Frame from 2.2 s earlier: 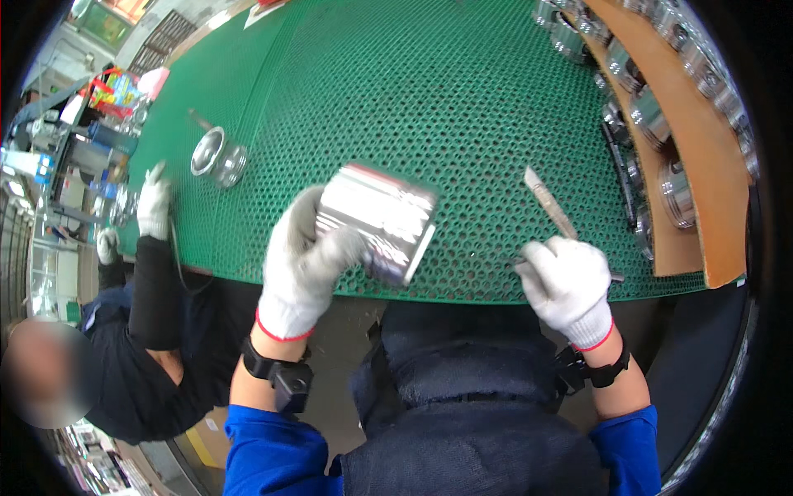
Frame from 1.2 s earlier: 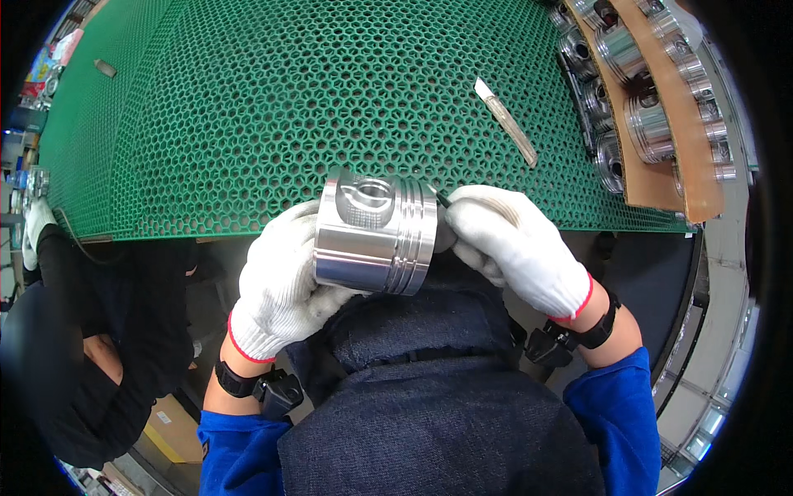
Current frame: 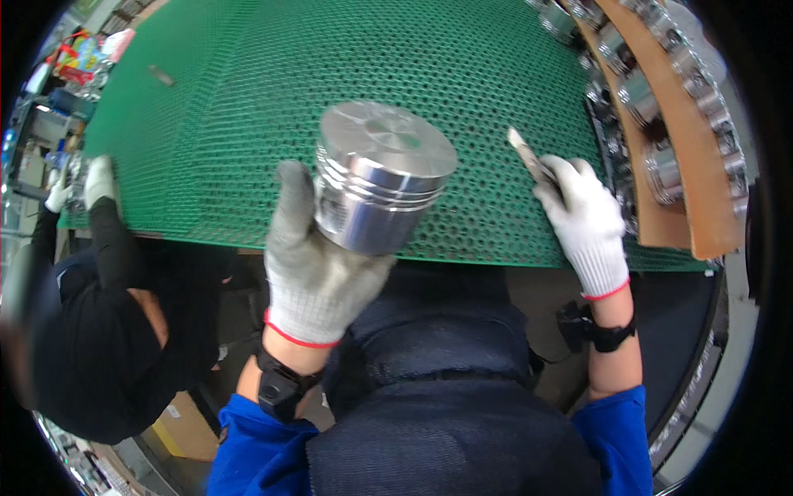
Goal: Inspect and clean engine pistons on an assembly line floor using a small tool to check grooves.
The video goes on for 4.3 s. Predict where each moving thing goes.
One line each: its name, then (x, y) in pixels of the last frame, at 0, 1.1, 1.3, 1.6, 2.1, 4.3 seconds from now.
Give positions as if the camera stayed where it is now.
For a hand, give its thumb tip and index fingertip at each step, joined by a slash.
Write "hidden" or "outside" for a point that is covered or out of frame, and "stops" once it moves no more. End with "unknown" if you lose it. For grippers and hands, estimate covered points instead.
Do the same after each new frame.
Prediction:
silver engine piston: (379, 177) (333, 213) (343, 219) (348, 221) (346, 227) (694, 71)
thin dark metal pick tool: (553, 184) (531, 275) (523, 299) (507, 302) hidden (534, 136)
flat blade with tape-wrapped handle: (530, 159) (482, 233) (475, 243) (459, 243) (510, 124) (521, 131)
left hand: (262, 167)/(348, 136) (406, 294)/(364, 261) (416, 305)/(378, 272) (423, 306)/(390, 261) (212, 259)/(284, 185) (353, 200)/(351, 170)
right hand: (543, 189)/(549, 164) (522, 242)/(516, 210) (511, 269)/(504, 223) (499, 272)/(489, 223) (535, 145)/(540, 114) (739, 183)/(737, 150)

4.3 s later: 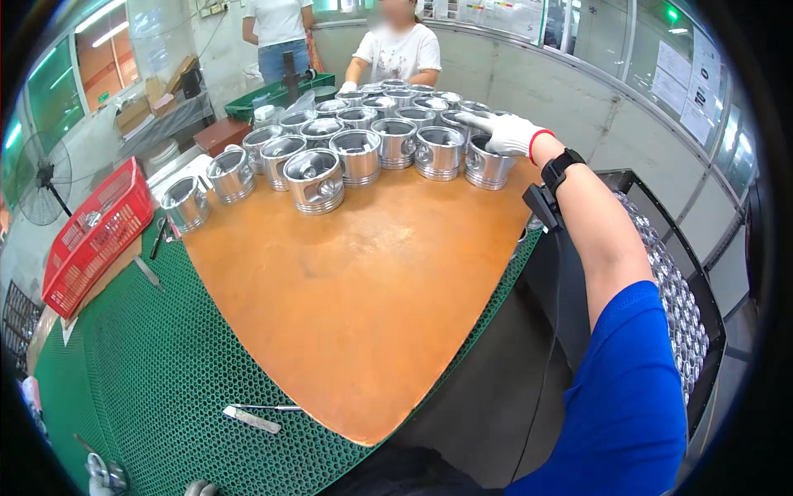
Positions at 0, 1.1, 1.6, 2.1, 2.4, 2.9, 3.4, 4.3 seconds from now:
thin dark metal pick tool: (269, 407) (269, 407) (269, 407) (269, 407) (269, 407) (263, 385) (333, 483) outside
silver engine piston: (489, 161) (480, 196) outside (201, 465) (200, 463) outside outside outside
silver engine piston: (440, 153) (428, 162) (172, 482) (172, 462) stops
pair of silver engine pistons: hidden (476, 128) (147, 391) (165, 406) (179, 418) stops
left hand: outside/(211, 485) (226, 492)/(212, 478) outside/(208, 493) outside outside outside outside outside
right hand: (485, 140)/(457, 116) (472, 168)/(449, 158) (209, 476)/(193, 484) (182, 439)/(174, 440) (259, 418)/(238, 415) (290, 382)/(268, 373) (340, 487)/(319, 479) outside

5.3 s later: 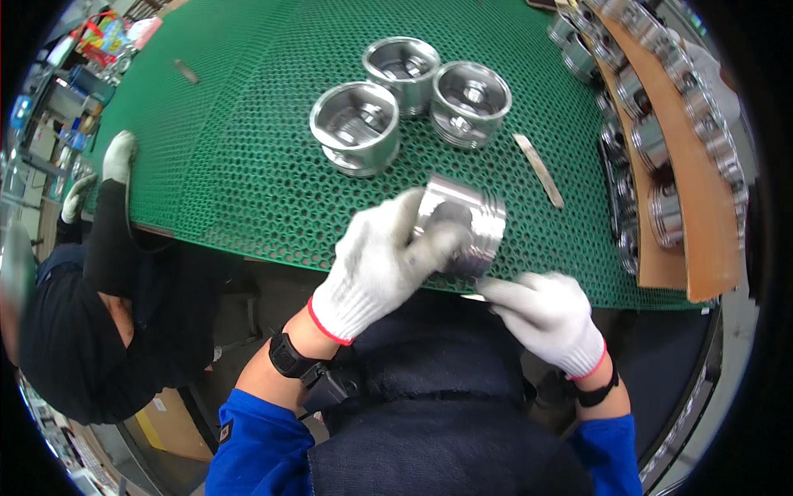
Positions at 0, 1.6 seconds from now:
thin dark metal pick tool: (477, 298) (540, 272)
silver engine piston: (356, 128) (425, 259)
left hand: (450, 235)/(436, 216) (426, 294)/(417, 260)
right hand: (511, 301)/(491, 276) (545, 285)/(527, 261)

